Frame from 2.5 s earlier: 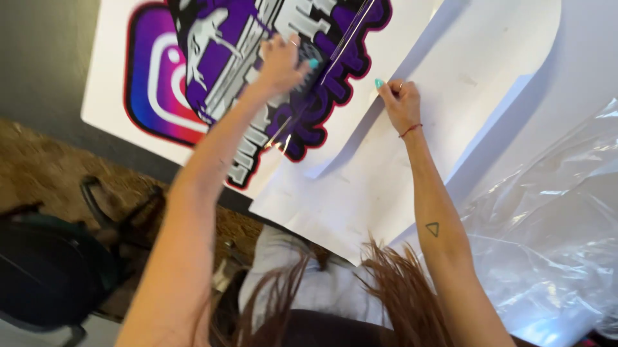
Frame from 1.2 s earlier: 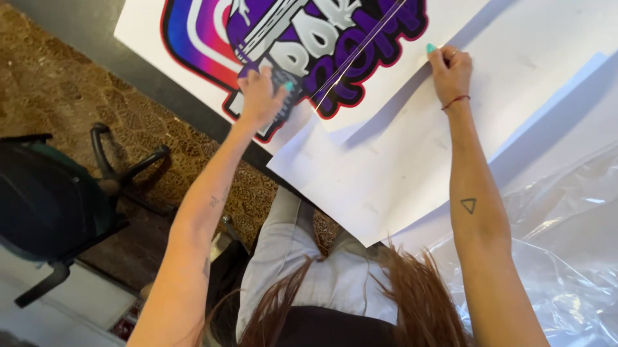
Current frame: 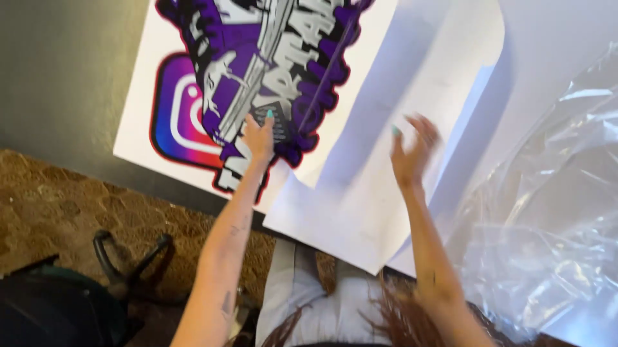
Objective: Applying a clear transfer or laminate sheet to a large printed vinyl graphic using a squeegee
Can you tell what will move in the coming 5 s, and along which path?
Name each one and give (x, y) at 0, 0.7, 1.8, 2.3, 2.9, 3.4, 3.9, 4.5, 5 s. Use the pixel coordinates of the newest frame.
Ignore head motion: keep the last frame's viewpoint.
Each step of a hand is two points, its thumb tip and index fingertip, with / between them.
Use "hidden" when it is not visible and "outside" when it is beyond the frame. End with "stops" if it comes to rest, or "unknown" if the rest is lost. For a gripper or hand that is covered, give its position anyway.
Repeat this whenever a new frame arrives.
black patterned squeegee: (273, 123) (312, 94) (278, 95) (261, 142) (289, 144) (294, 106) (316, 65) (337, 23) (351, 17)
printed sneaker graphic vinyl sheet: (261, 43) (261, 43) (260, 53) (254, 94) (244, 92) (257, 73) (264, 47) (271, 34) (272, 34)
large white backing paper: (410, 111) (430, 103) (435, 118) stops
left hand: (274, 116)/(255, 113) (310, 85)/(308, 80) (274, 88)/(267, 84) (263, 133)/(256, 140) (282, 134)/(276, 136) (291, 100)/(284, 99) (315, 61)/(308, 63) (333, 15)/(322, 11) (348, 5)/outside
right hand: (396, 130)/(409, 117) (494, 159)/(502, 183) (362, 90)/(369, 97) (356, 89)/(372, 104) (356, 89)/(374, 105) (360, 91)/(378, 105) stops

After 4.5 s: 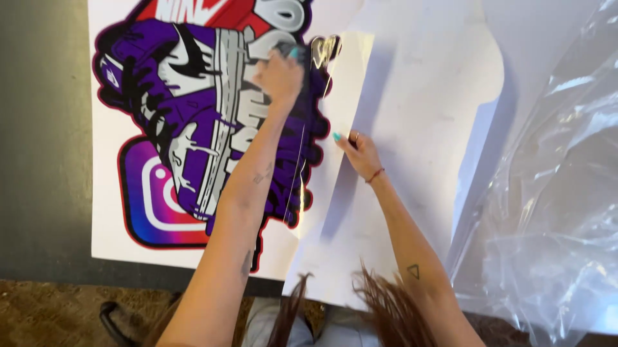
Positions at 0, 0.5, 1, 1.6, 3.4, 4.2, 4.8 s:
black patterned squeegee: (293, 64) (305, 54) (288, 89) (261, 171) (252, 162) (284, 197) (239, 165)
printed sneaker graphic vinyl sheet: (222, 106) (224, 106) (226, 99) (221, 136) (219, 123) stops
large white backing paper: (420, 130) (420, 130) (420, 130) (420, 130) (558, 169) (504, 171) (504, 171)
left hand: (286, 58)/(274, 55) (300, 43)/(287, 36) (286, 83)/(280, 83) (265, 164)/(253, 164) (248, 155)/(235, 151) (284, 195)/(273, 192) (243, 159)/(231, 160)
right hand: (336, 135)/(356, 148) (336, 134)/(357, 148) (336, 132)/(357, 145) (333, 132)/(355, 144) outside (350, 180)/(363, 160) (353, 180)/(364, 160)

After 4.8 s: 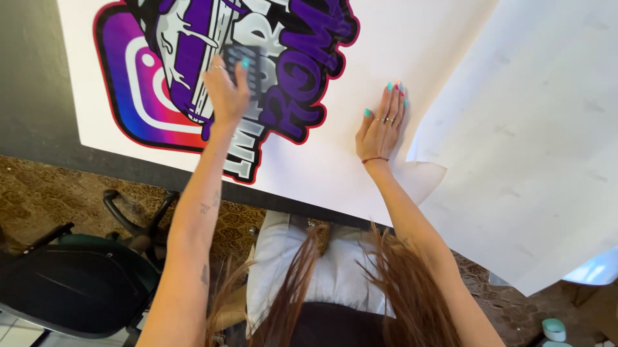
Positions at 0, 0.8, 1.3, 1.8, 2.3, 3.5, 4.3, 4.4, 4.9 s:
black patterned squeegee: (242, 69) (300, 92) (307, 88) (294, 76) (314, 57) outside outside outside outside
left hand: (248, 62)/(233, 61) (301, 88)/(292, 96) (310, 83)/(300, 92) (293, 71)/(284, 82) (317, 51)/(303, 56) outside outside outside outside

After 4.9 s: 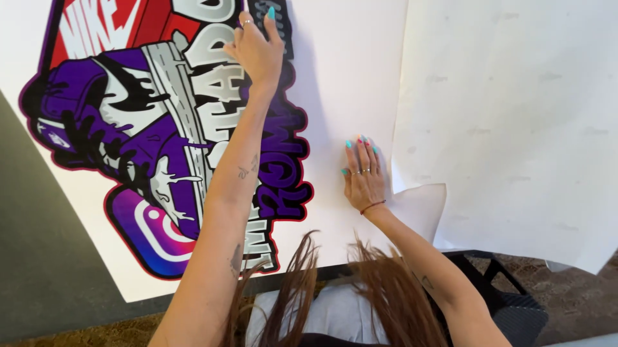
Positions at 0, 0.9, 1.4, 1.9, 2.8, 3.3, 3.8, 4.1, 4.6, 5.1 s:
black patterned squeegee: (267, 21) (289, 64) (260, 119) (335, 105) (333, 136) (341, 249) (321, 214) (310, 195) (301, 216) (253, 16)
left hand: (269, 18)/(248, 14) (292, 54)/(273, 51) (263, 115)/(249, 118) (326, 101)/(316, 106) (327, 140)/(315, 139) (348, 251)/(335, 247) (344, 260)/(287, 263) stops
right hand: (347, 169)/(348, 146) (345, 170)/(347, 146) (348, 169)/(351, 145) (349, 173)/(349, 149) (346, 172)/(349, 150) (346, 251)/(327, 236) unknown

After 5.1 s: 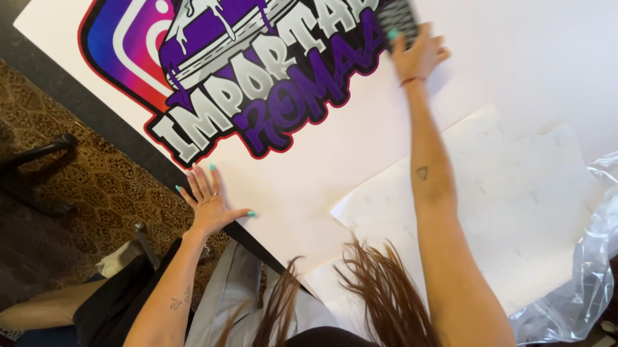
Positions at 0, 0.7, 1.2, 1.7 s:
black patterned squeegee: (397, 23) (404, 33) (171, 166) (217, 101)
left hand: (253, 213)/(213, 167) (254, 220)/(216, 173) (226, 230)/(180, 213) (88, 105)/(53, 79)
right hand: (398, 40)/(415, 35) (400, 56)/(414, 55) (194, 177)/(185, 169) (209, 110)/(231, 110)

